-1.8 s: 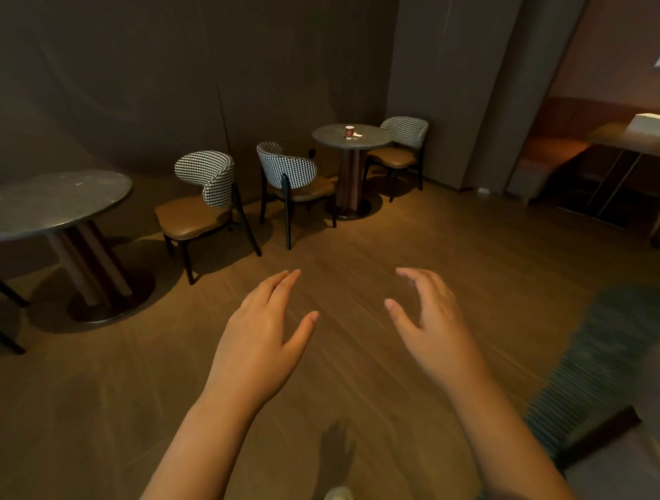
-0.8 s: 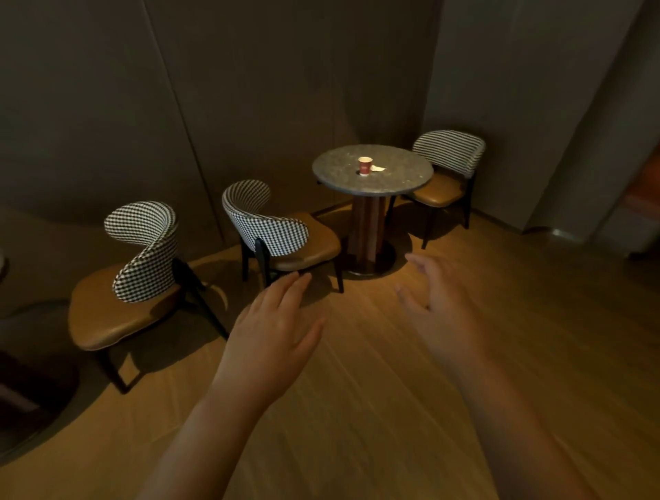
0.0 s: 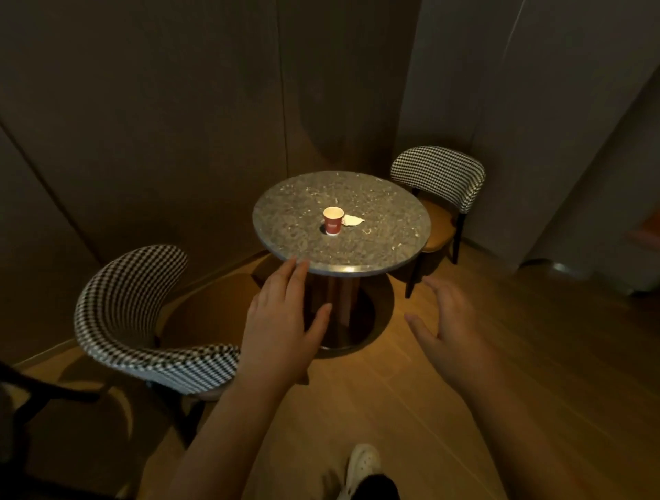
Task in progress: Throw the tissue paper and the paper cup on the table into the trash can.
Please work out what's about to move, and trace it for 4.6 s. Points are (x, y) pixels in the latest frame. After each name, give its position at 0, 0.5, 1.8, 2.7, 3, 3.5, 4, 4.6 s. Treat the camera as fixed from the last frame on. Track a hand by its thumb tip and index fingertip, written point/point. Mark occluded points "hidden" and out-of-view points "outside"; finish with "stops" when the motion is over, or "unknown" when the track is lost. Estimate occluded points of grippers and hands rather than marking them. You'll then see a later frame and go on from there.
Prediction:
red paper cup: (333, 221) (333, 221) (371, 176) outside hidden hidden hidden hidden
small crumpled white tissue: (353, 220) (353, 220) (393, 172) outside hidden hidden hidden hidden
left hand: (328, 304)/(304, 256) (335, 210)/(320, 186) (374, 183)/(369, 164) outside unknown
right hand: (404, 312)/(421, 272) (374, 205)/(378, 189) (392, 176)/(392, 175) outside unknown

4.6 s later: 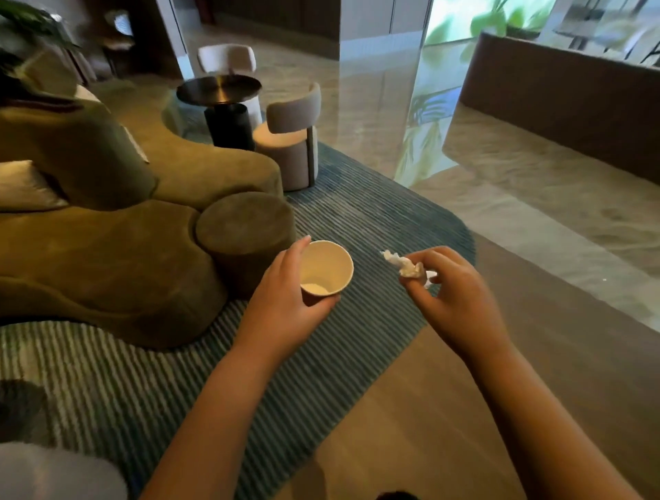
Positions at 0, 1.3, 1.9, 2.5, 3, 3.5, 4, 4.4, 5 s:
red paper cup: (325, 270) (380, 48) (363, 28) (321, 23) (300, 33) (289, 69) (289, 94) (289, 67) hidden
small crumpled white tissue: (409, 269) (407, 49) (384, 27) (339, 23) (312, 35) (295, 70) (294, 93) (291, 70) hidden
left hand: (343, 294)/(313, 232) (385, 62)/(370, 48) (366, 42)/(355, 34) (325, 35)/(316, 28) (305, 41)/(295, 38) (293, 73)/(284, 73) (294, 98)/(284, 96) (285, 63)/(276, 64) outside
right hand: (402, 275)/(400, 267) (404, 59)/(403, 60) (383, 39)/(381, 36) (338, 31)/(337, 33) (312, 42)/(311, 42) (296, 75)/(294, 75) (296, 97)/(293, 97) (289, 65)/(288, 65) outside

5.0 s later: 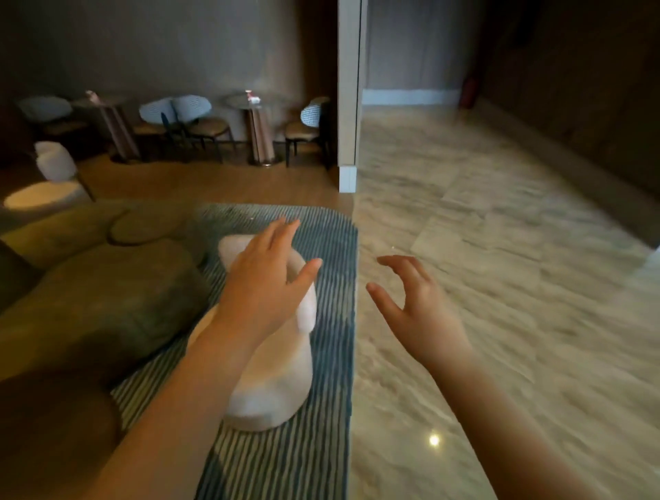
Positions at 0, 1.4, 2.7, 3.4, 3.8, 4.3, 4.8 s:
left hand: (318, 256)/(298, 215) (336, 41)/(326, 36) (277, 57)/(269, 49) (259, 65)/(253, 59) (251, 73)/(245, 68) (246, 77)/(240, 73) (250, 89)/(245, 85)
right hand: (368, 282)/(376, 256) (347, 49)/(345, 42) (286, 55)/(289, 49) (274, 67)/(273, 62) (266, 76)/(265, 72) (260, 88)/(257, 84) (255, 98)/(253, 96)

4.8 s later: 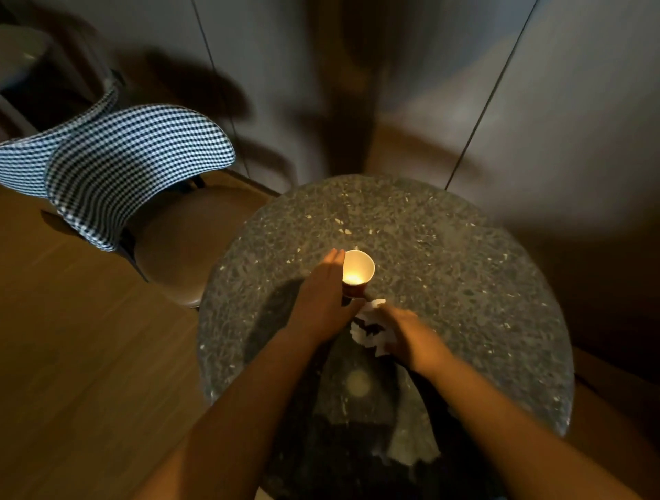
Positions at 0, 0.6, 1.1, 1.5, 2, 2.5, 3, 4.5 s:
red paper cup: (357, 272) (354, 271) (174, 473) hidden hidden hidden hidden hidden
large crumpled white tissue: (372, 327) (384, 329) (301, 401) hidden hidden hidden hidden hidden
left hand: (366, 298)/(339, 246) (365, 286)/(338, 241) outside/(75, 490) unknown
right hand: (376, 342)/(372, 302) (397, 343)/(395, 335) (324, 434)/(316, 419) unknown

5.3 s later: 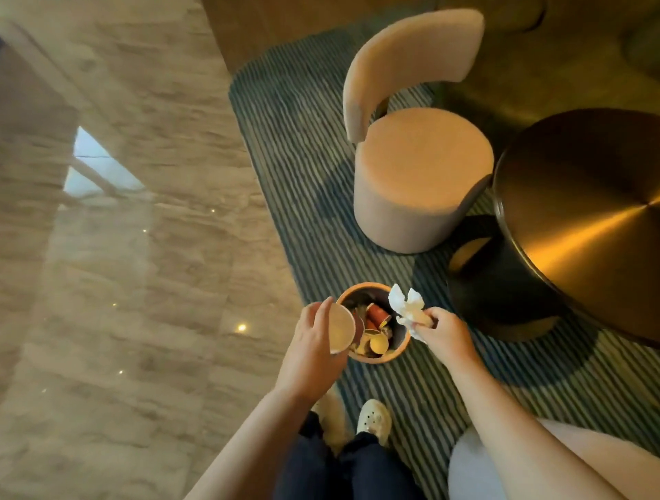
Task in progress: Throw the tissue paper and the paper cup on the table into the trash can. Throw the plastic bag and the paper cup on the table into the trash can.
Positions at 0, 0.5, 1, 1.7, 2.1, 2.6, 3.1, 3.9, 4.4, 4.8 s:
red paper cup: (343, 329) (355, 320) (360, 312) hidden hidden hidden hidden hidden hidden hidden
large crumpled white tissue: (409, 310) (386, 312) (382, 306) hidden hidden hidden hidden hidden hidden hidden
left hand: (349, 346)/(331, 293) (364, 331)/(353, 299) (397, 281)/(395, 237) unknown
right hand: (406, 324)/(414, 327) (382, 321)/(388, 321) (422, 288)/(437, 275) unknown

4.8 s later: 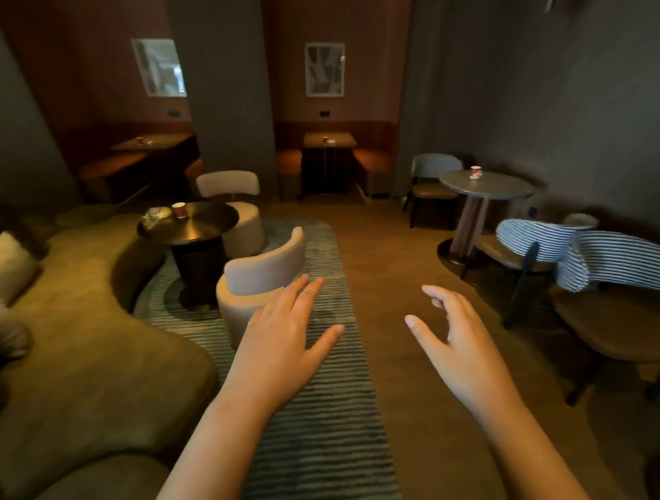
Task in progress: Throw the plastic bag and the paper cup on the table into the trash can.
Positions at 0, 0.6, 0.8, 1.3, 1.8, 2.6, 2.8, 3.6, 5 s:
red paper cup: (179, 210) (179, 210) (179, 210) (179, 210) (179, 210) (179, 210) (179, 210) (179, 210) (212, 182)
clear plastic bag with yellow print: (157, 215) (157, 215) (157, 215) (157, 215) (157, 215) (157, 215) (157, 215) (157, 215) (184, 186)
left hand: (343, 323)/(322, 266) (323, 197)/(306, 183) (352, 182)/(341, 169) (333, 168)/(321, 160) (294, 162)/(280, 157) (241, 157)/(227, 154) (232, 164)/(219, 161) (187, 186)/(174, 186) (211, 177)/(207, 174)
right hand: (409, 316)/(419, 276) (349, 195)/(350, 186) (369, 182)/(370, 173) (356, 160)/(354, 158) (312, 156)/(308, 154) (247, 153)/(242, 151) (234, 161)/(227, 158) (181, 182)/(174, 181) (188, 181)/(188, 181)

